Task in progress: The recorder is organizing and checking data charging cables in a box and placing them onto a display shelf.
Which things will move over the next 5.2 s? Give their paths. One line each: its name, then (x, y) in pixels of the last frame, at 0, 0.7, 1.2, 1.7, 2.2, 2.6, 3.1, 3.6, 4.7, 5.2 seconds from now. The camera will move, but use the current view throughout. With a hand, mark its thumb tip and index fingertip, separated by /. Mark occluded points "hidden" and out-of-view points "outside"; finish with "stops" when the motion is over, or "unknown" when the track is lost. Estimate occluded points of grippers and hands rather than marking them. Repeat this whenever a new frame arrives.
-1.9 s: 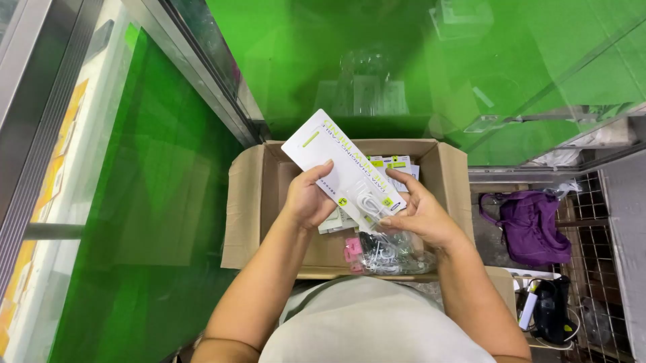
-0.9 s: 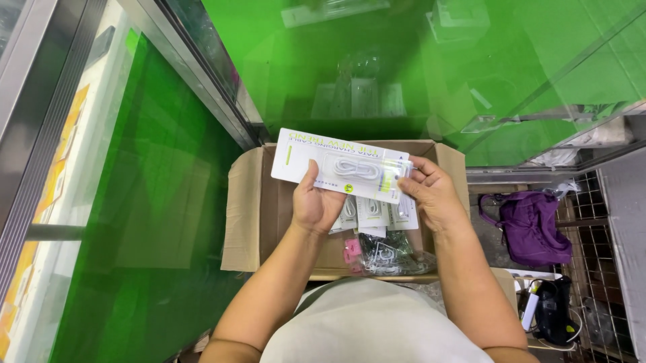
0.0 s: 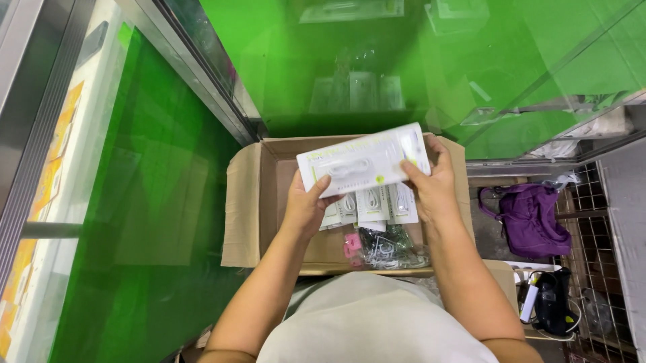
white cable blister pack with blue logo: (363, 161) (412, 187) (388, 203) (389, 205) (387, 206) (386, 204) (390, 208) (389, 210) outside hidden
small lime green sticker: hidden hidden (331, 157) (360, 144) (362, 148) (361, 144) (368, 152) (367, 155) hidden hidden
left hand: (326, 177)/(320, 161) (308, 201)/(309, 187) (323, 157)/(325, 149) (353, 142)/(359, 136) (355, 146)/(355, 138) (355, 145)/(352, 140) (368, 155)/(363, 149) (364, 169)/(365, 151) outside outside
right hand: (403, 162)/(424, 137) (413, 193)/(421, 167) (389, 213)/(392, 174) (391, 214)/(398, 162) (388, 212)/(394, 164) (388, 213)/(394, 164) (390, 211)/(397, 162) (390, 211)/(394, 164) (389, 198)/(394, 174) (395, 210)/(405, 195)

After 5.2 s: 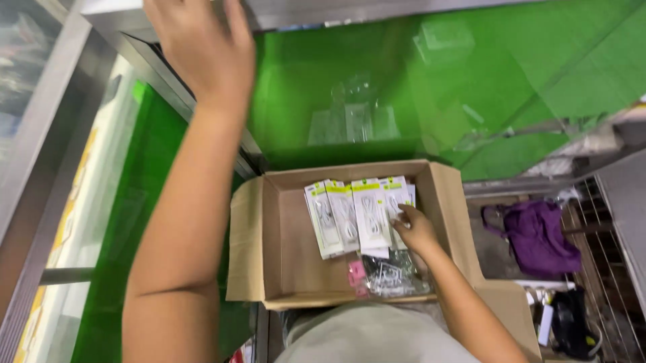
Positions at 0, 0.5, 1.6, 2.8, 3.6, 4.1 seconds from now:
white and lime Alibaba cable card: (369, 214) (370, 202) (358, 203) (370, 186) (378, 223) (336, 215)
coiled white cable in clear blister: (370, 216) (370, 205) (367, 212) (369, 194) (387, 219) (429, 178)
small lime green sticker: hidden hidden (285, 164) (308, 226) stops
left hand: outside (361, 246)/(363, 237) (295, 164)/(289, 157) (351, 179)/(382, 177) (356, 252)/(372, 211) (316, 236)/(331, 207)
right hand: (392, 222)/(400, 205) (366, 234)/(390, 210) (376, 233)/(391, 193) (374, 232)/(382, 196) (413, 197)/(413, 180) (457, 182)/(470, 178)

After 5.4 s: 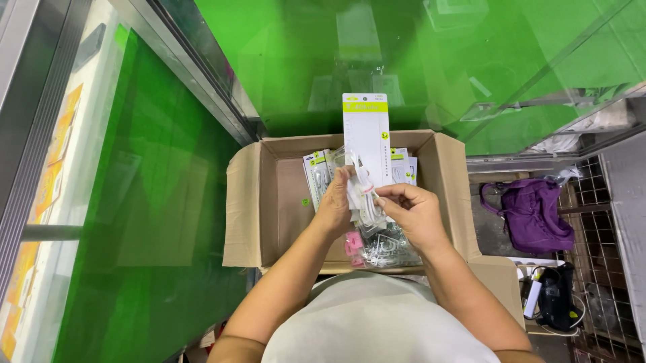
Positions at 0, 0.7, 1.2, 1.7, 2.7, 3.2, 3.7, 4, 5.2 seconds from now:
white and lime Alibaba cable card: (367, 151) (356, 157) (342, 144) (361, 168) (312, 155) (287, 135) (289, 137) (292, 137) (302, 144)
coiled white cable in clear blister: (364, 190) (354, 183) (376, 184) (409, 170) (366, 185) (381, 187) (373, 188) stops
left hand: (338, 171)/(365, 172) (330, 163)/(354, 168) (338, 172)/(352, 169) (324, 194)/(329, 155) (319, 157)/(331, 124) (287, 135)/(316, 112) (295, 141)/(322, 118) (297, 140)/(322, 121) (302, 143)/(330, 123)
right hand: (379, 202)/(377, 192) (362, 215)/(357, 185) (382, 203)/(384, 179) (427, 191)/(428, 174) (391, 199)/(380, 189) (403, 201)/(400, 182) (395, 199)/(391, 184) stops

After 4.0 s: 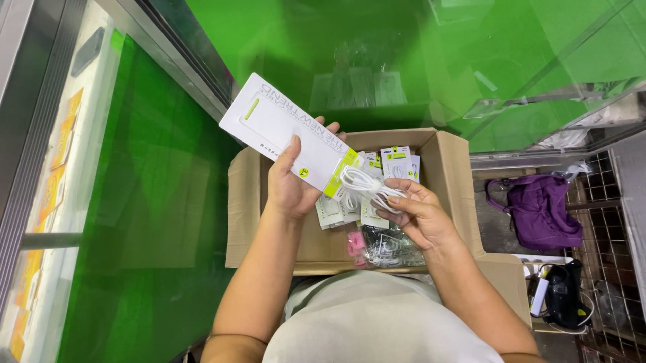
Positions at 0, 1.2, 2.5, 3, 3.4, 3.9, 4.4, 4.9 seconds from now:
white and lime Alibaba cable card: (291, 136) (300, 143) (291, 144) (317, 155) (328, 161) (329, 160) (344, 168) (359, 173)
coiled white cable in clear blister: (371, 188) (367, 185) (370, 186) (361, 182) (353, 178) (349, 174) (339, 168) (350, 176)
left hand: (295, 138)/(321, 120) (300, 141)/(328, 122) (287, 144)/(316, 122) (315, 153)/(346, 137) (296, 159)/(352, 143) (285, 155)/(343, 136) (284, 150)/(309, 133) (315, 175)/(312, 157)
right hand: (393, 198)/(389, 184) (390, 197)/(390, 187) (391, 196)/(394, 185) (383, 196)/(385, 183) (377, 197)/(380, 169) (382, 202)/(381, 172) (370, 191)/(377, 170) (396, 176)/(398, 163)

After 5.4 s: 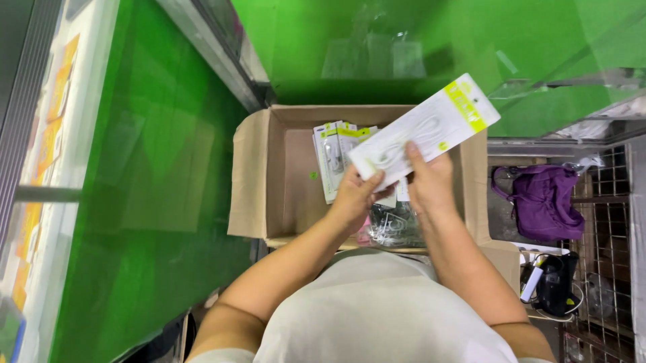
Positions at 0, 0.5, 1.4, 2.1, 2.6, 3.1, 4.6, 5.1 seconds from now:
white and lime Alibaba cable card: (424, 132) (410, 171) (409, 166) (398, 168) (407, 177) (408, 177) (368, 90) outside
coiled white cable in clear blister: (410, 142) (406, 184) (405, 179) (401, 186) (411, 194) (410, 193) (363, 109) outside
small lime green sticker: (314, 174) hidden hidden (344, 109) (384, 117) (388, 118) hidden hidden
left hand: (371, 169)/(364, 152) (315, 174)/(319, 165) (315, 177)/(314, 174) (338, 105)/(344, 93) (384, 112)/(394, 64) (391, 113)/(393, 76) (339, 159)/(325, 108) outside
right hand: (406, 147)/(414, 128) (404, 186)/(422, 153) (404, 182)/(424, 140) (405, 190)/(416, 141) (413, 196)/(424, 144) (411, 195)/(425, 142) (387, 137)/(413, 79) (378, 166)/(387, 127)

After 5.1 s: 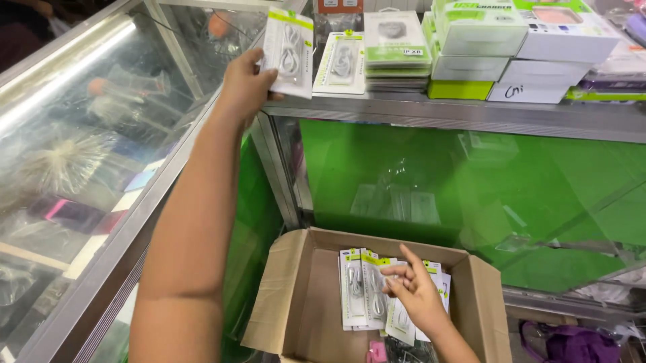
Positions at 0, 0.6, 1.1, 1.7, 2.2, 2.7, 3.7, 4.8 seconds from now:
white cable blister pack with blue logo: (431, 285) (431, 285) (435, 286) (415, 286) (409, 287) (401, 295) (408, 271) (431, 266)
left hand: (277, 73)/(268, 51) (269, 64)/(270, 61) (340, 135)/(339, 124) (373, 277)/(368, 265) (392, 257)/(392, 240) (375, 255)/(370, 248) (380, 236)/(388, 217) (373, 264)/(370, 255)
right hand: (394, 280)/(403, 247) (421, 294)/(429, 273) (422, 295)/(440, 279) (418, 313)/(435, 300) (403, 327)/(422, 277) (403, 319)/(418, 279) (410, 297)/(431, 258) (418, 294)/(454, 265)

